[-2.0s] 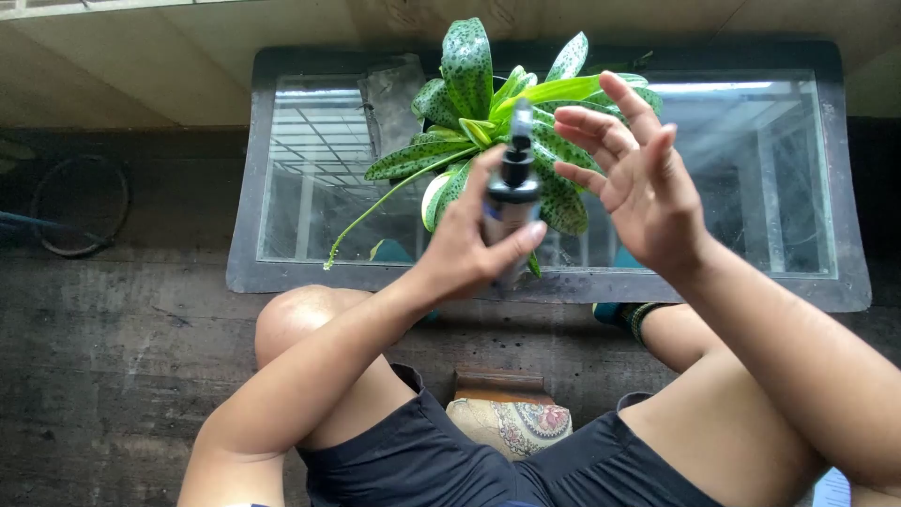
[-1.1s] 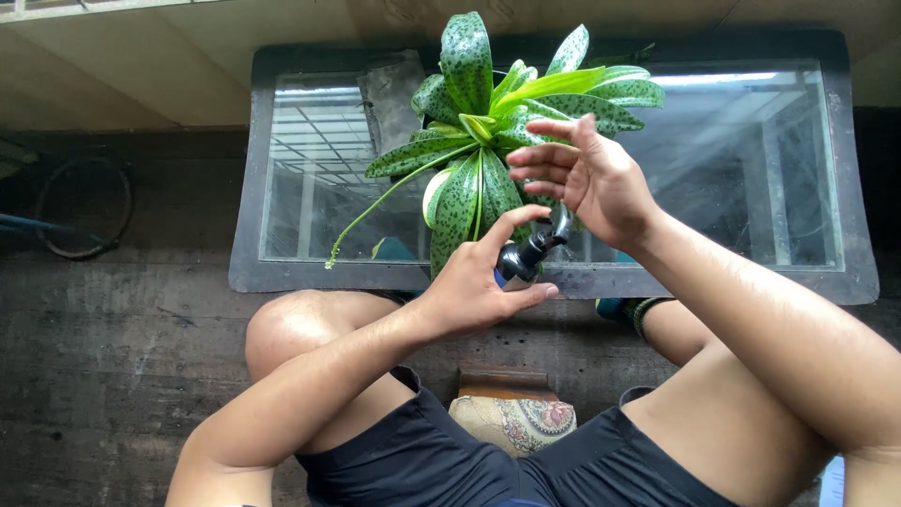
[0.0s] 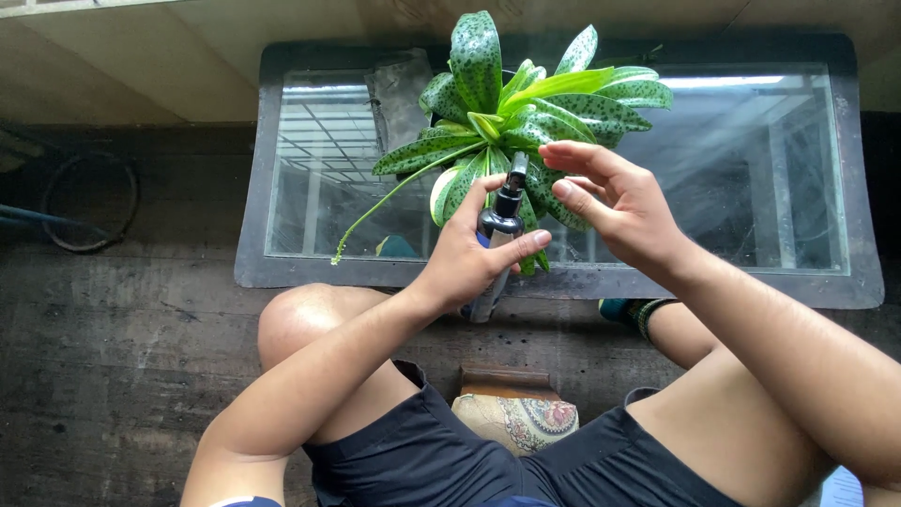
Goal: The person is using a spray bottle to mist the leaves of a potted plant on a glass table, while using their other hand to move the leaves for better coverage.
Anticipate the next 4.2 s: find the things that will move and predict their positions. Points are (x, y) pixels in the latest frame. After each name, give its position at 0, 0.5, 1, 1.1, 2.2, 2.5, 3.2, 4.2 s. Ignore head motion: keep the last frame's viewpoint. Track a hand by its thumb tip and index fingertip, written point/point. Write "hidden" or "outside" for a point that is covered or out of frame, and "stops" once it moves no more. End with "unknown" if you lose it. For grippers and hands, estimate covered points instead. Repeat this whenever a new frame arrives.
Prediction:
dark spray bottle with blue and white label: (497, 239) (509, 232) (541, 238) (578, 229) (648, 282) (649, 272) (571, 282) (562, 276)
left hand: (549, 240)/(517, 181) (519, 219)/(512, 171) (519, 214)/(511, 182) (467, 168)/(469, 166) (368, 158)/(367, 173) (392, 150)/(388, 163) (452, 185)/(480, 125) (469, 191)/(464, 170)
right hand: (552, 187)/(547, 145) (539, 255)/(546, 160) (537, 284)/(553, 144) (558, 279)/(561, 140) (618, 307)/(585, 194) (611, 292)/(592, 188) (539, 316)/(533, 218) (540, 307)/(528, 215)

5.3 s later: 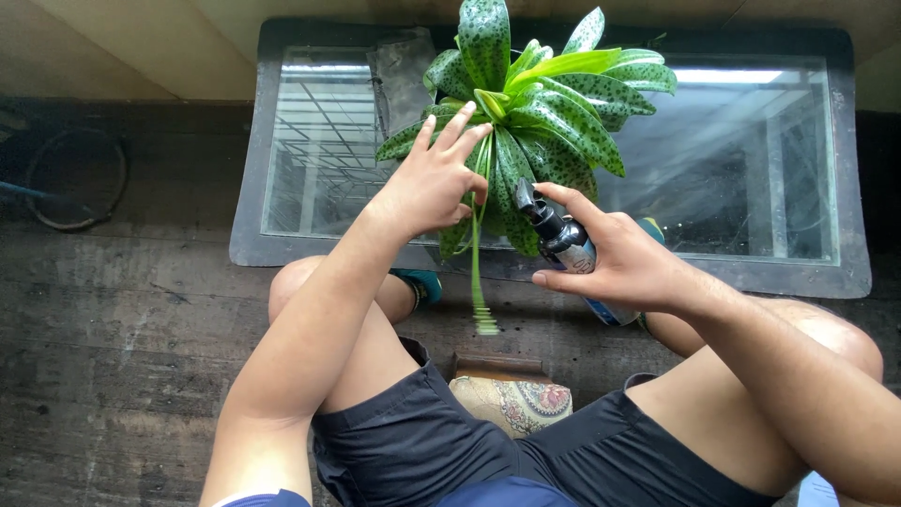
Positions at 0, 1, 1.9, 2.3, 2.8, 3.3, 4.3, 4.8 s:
dark spray bottle with blue and white label: (572, 251) (548, 245) (562, 238) (631, 231) (620, 227) (566, 241) (556, 236) (591, 210)
left hand: (466, 217)/(476, 204) (476, 94)/(476, 93) (485, 109)/(485, 102) (503, 187)/(505, 180) (507, 188)/(503, 182) (477, 105)/(479, 98) (448, 85)/(449, 82) (483, 175)/(490, 174)
right hand: (538, 275)/(530, 177) (513, 264)/(515, 195) (524, 256)/(526, 185) (592, 238)/(568, 171) (575, 230)/(564, 172) (542, 265)/(531, 198) (530, 262)/(522, 184) (557, 239)/(565, 151)

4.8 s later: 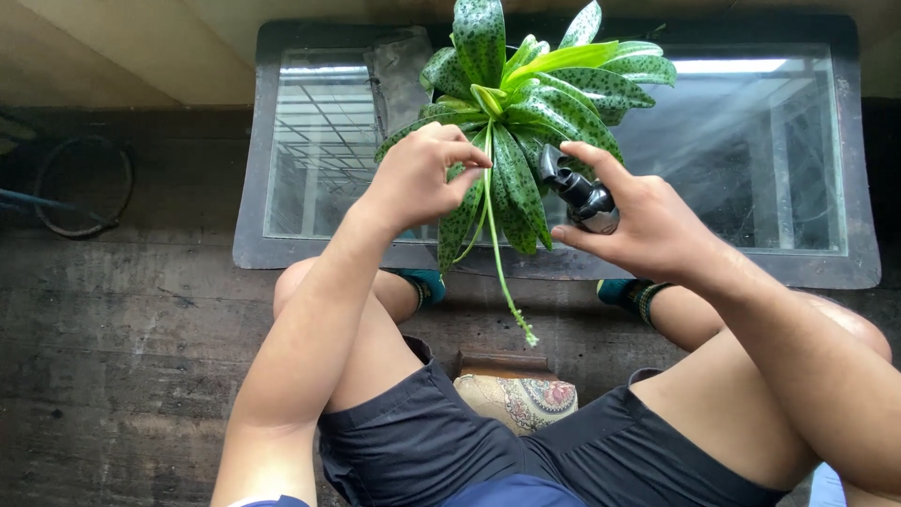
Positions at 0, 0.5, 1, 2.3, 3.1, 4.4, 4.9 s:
dark spray bottle with blue and white label: (590, 206) (591, 213) (585, 219) (569, 229) (545, 229) (588, 233) (588, 230)
left hand: (480, 173)/(488, 171) (484, 200)/(463, 182) (461, 176)/(454, 165) (472, 159)/(501, 142) (478, 121)/(483, 110) (498, 135)/(501, 120) (494, 135)/(496, 126)
right hand: (556, 236)/(562, 147) (559, 241)/(560, 152) (559, 247)/(555, 156) (546, 253)/(540, 168) (521, 255)/(515, 189) (545, 241)/(544, 189) (540, 238)/(538, 182)

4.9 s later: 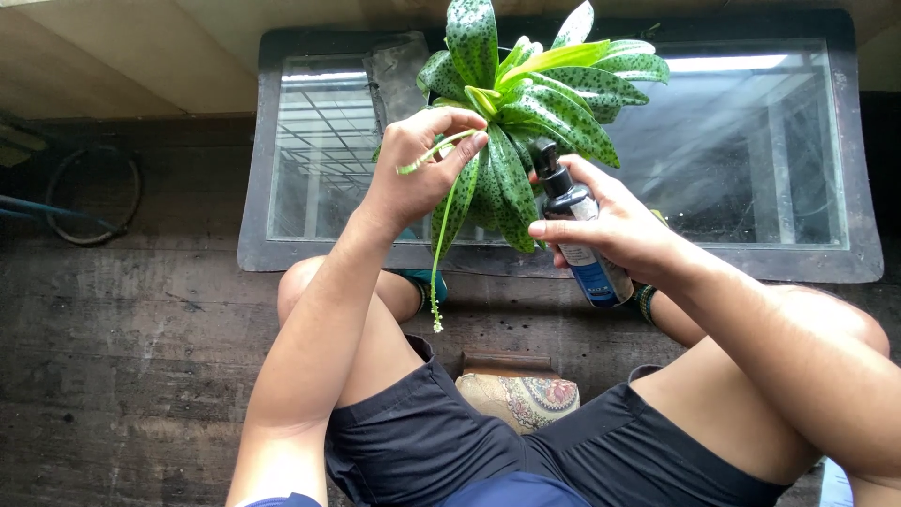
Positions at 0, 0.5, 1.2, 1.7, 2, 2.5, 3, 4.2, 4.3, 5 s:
dark spray bottle with blue and white label: (579, 227) (582, 212) (593, 207) (589, 224) (582, 225) (574, 225) (574, 227) (579, 223) (576, 222) (608, 192)
left hand: (485, 135)/(487, 126) (492, 168)/(497, 163) (523, 192)/(540, 189) (489, 113)/(493, 103) (469, 103)/(471, 95) (472, 105)/(474, 97) (475, 106)/(477, 98) (476, 110)/(476, 103) (476, 111)/(478, 103) (487, 133)/(499, 125)
right hand: (532, 235)/(529, 180) (538, 216)/(539, 148) (549, 209)/(549, 139) (545, 250)/(543, 150) (541, 230)/(561, 151) (531, 233)/(527, 174) (531, 233)/(526, 165) (535, 218)/(538, 170) (532, 219)/(532, 171) (567, 187)/(579, 113)

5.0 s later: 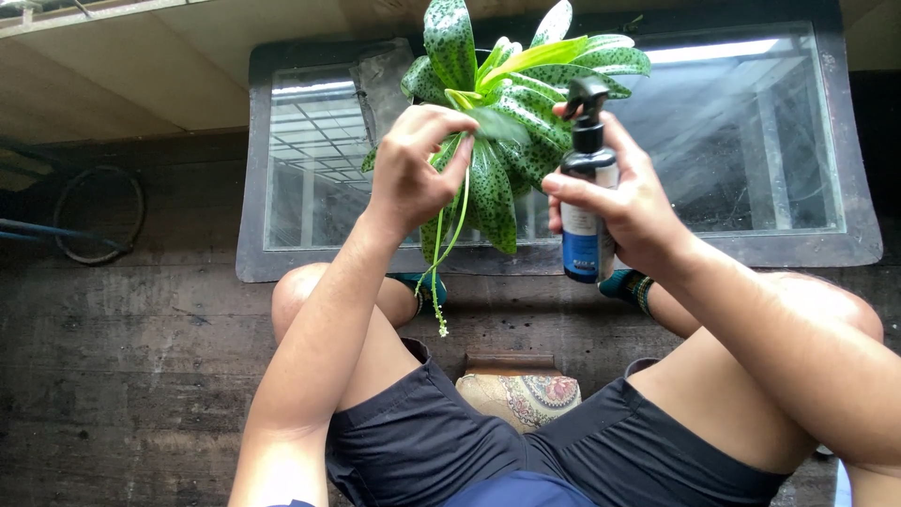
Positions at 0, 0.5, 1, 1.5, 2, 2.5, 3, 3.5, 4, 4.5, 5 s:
dark spray bottle with blue and white label: (587, 187) (595, 200) (557, 227) (553, 224) (533, 229) (515, 237) (517, 237) (539, 217) (573, 203) (578, 199) (579, 199)
left hand: (468, 134)/(479, 126) (444, 146)/(443, 143) (452, 177)/(442, 159) (431, 169)/(428, 161) (430, 132)/(425, 136) (443, 119)/(429, 116) (444, 120)/(433, 118) (459, 133)/(445, 128) (476, 210)/(516, 170) (480, 209)/(504, 182) (456, 214)/(493, 184)
right hand: (545, 184)/(555, 110) (548, 212)/(548, 128) (516, 247)/(508, 166) (513, 249)/(506, 171) (506, 264)/(497, 185) (489, 266)/(481, 203) (491, 266)/(487, 205) (509, 249)/(509, 180) (539, 229)/(540, 150) (542, 227)/(545, 145) (542, 226)/(543, 140)

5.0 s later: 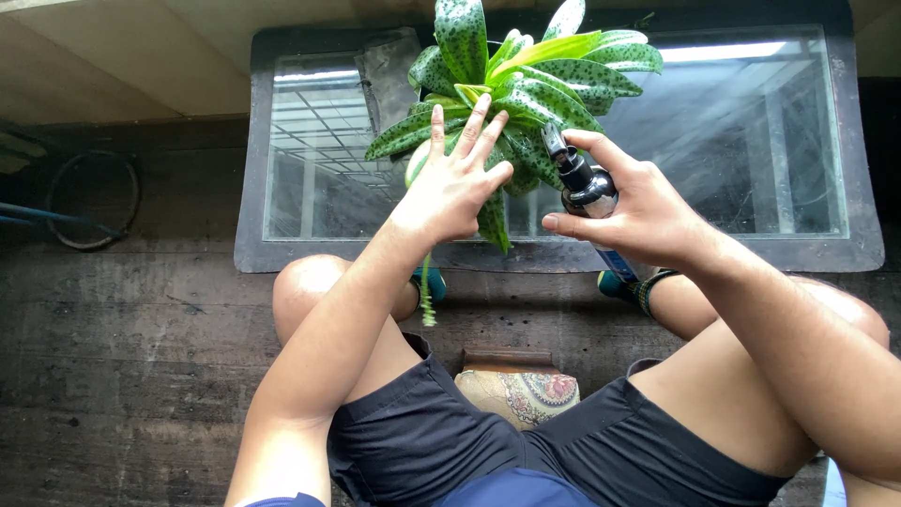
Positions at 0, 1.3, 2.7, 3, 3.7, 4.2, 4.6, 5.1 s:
dark spray bottle with blue and white label: (590, 196) (577, 211) (566, 218) (574, 216) (572, 220) (642, 168) (659, 161) (628, 181)
left hand: (461, 208)/(500, 178) (486, 110)/(477, 79) (479, 106)/(472, 79) (480, 106)/(471, 79) (481, 112)/(472, 82) (499, 174)/(505, 120) (490, 188)/(513, 168) (553, 160)/(544, 118)
right hand: (552, 222)/(555, 135) (538, 237)/(540, 153) (523, 239)/(515, 172) (528, 238)/(526, 168) (521, 227)/(534, 168) (591, 171)/(599, 102) (608, 166)/(621, 91) (579, 204)/(577, 127)

